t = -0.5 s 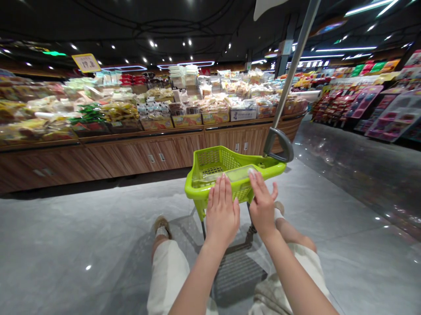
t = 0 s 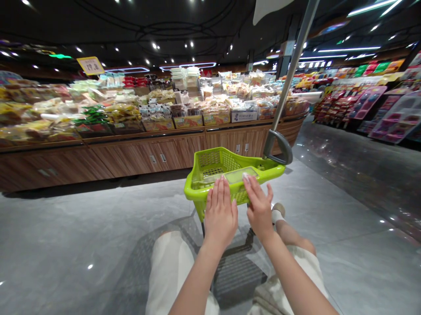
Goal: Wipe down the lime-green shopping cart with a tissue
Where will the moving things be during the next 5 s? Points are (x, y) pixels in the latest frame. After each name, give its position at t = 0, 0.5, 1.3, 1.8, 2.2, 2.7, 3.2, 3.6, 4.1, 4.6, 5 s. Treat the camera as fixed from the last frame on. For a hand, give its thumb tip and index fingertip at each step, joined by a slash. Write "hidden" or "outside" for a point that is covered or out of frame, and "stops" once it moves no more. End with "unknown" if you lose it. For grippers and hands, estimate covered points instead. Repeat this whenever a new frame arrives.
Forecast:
white tissue: (245, 176) (234, 181) (261, 173) (264, 171) (254, 176) (256, 175) (248, 179) (233, 182) (235, 182) (232, 183) (231, 183)
right hand: (253, 201)/(245, 178) (244, 202)/(237, 181) (264, 196)/(261, 173) (267, 195)/(264, 172) (259, 201)/(252, 177) (262, 200)/(254, 176) (256, 202)/(248, 179) (246, 206)/(234, 184) (246, 206)/(235, 184) (244, 206)/(232, 186) (242, 206)/(232, 186)

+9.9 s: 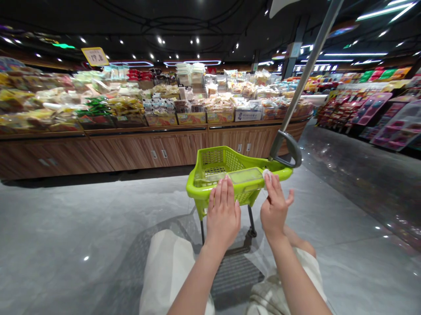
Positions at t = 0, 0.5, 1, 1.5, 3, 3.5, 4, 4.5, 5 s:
white tissue: (266, 173) (269, 174) (267, 173) (239, 181) (243, 182) (263, 179) (258, 184) hidden hidden
left hand: (236, 202)/(231, 179) (237, 201)/(231, 179) (237, 201)/(231, 179) (234, 202)/(232, 180) (228, 203)/(228, 181) (234, 209)/(243, 183) (246, 210)/(253, 184) stops
right hand: (268, 198)/(264, 174) (269, 199)/(267, 174) (269, 198)/(264, 174) (237, 200)/(234, 179) (254, 206)/(243, 183) (265, 206)/(261, 179) (265, 209)/(261, 185) (267, 203)/(260, 179) (270, 204)/(259, 179)

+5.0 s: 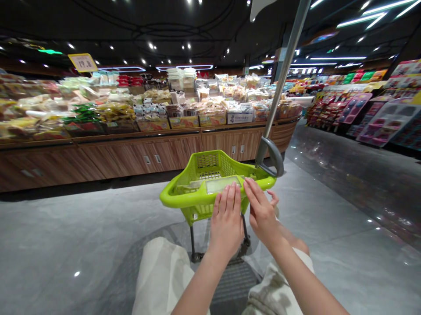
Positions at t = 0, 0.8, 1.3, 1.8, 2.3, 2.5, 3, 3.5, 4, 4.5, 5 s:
white tissue: hidden (262, 179) (246, 180) (248, 182) (251, 183) (267, 178) (258, 180) (257, 180) (249, 181) (248, 181) (257, 179)
right hand: (258, 205)/(245, 181) (274, 196)/(264, 179) (261, 206)/(246, 183) (262, 209)/(249, 183) (262, 211)/(252, 186) (270, 205)/(266, 180) (263, 206)/(258, 184) (262, 207)/(257, 185) (259, 208)/(252, 188) (257, 209)/(250, 189) (267, 206)/(260, 186)

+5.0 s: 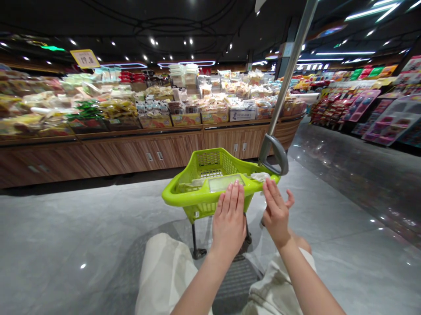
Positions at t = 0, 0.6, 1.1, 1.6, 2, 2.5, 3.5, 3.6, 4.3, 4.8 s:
lime-green shopping cart: (218, 180) (218, 181) (217, 180) (218, 180) (218, 181) (213, 184) (203, 196) (204, 197) (203, 197) (203, 192)
white tissue: (260, 177) (268, 174) (254, 179) (254, 177) (278, 187) (277, 189) (209, 202) (206, 204) (217, 199) (194, 196)
left hand: (240, 213)/(242, 186) (242, 213)/(242, 186) (240, 212)/(241, 186) (241, 212)/(242, 186) (239, 211)/(241, 187) (218, 213)/(217, 199) (117, 197)/(87, 185) (118, 212)/(86, 199) (197, 221)/(195, 205) (190, 215)/(192, 194)
right hand: (269, 205)/(263, 184) (271, 203)/(269, 182) (261, 205)/(255, 187) (262, 206)/(256, 189) (277, 189)/(283, 175) (273, 190)/(262, 189) (210, 206)/(203, 199) (206, 207)/(201, 202) (218, 205)/(220, 191) (202, 208)/(192, 195)

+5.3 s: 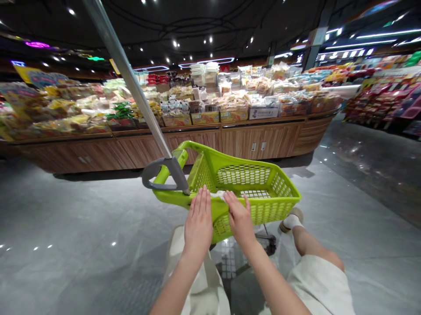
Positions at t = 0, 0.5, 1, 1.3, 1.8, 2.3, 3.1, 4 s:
white tissue: (222, 194) (229, 200) (242, 216) (242, 215) (246, 221) (248, 221) (247, 240) (252, 250)
left hand: (205, 212)/(211, 189) (231, 206)/(223, 194) (238, 215)/(231, 206) (236, 211)/(237, 207) (241, 221)/(240, 214) (235, 223)/(233, 222) (226, 218)/(225, 224) (209, 240)/(212, 247)
right hand: (234, 210)/(225, 193) (238, 204)/(240, 202) (249, 205)/(244, 211) (251, 204)/(245, 211) (254, 205)/(256, 218) (263, 207)/(267, 220) (265, 226)/(258, 227) (283, 239)/(277, 234)

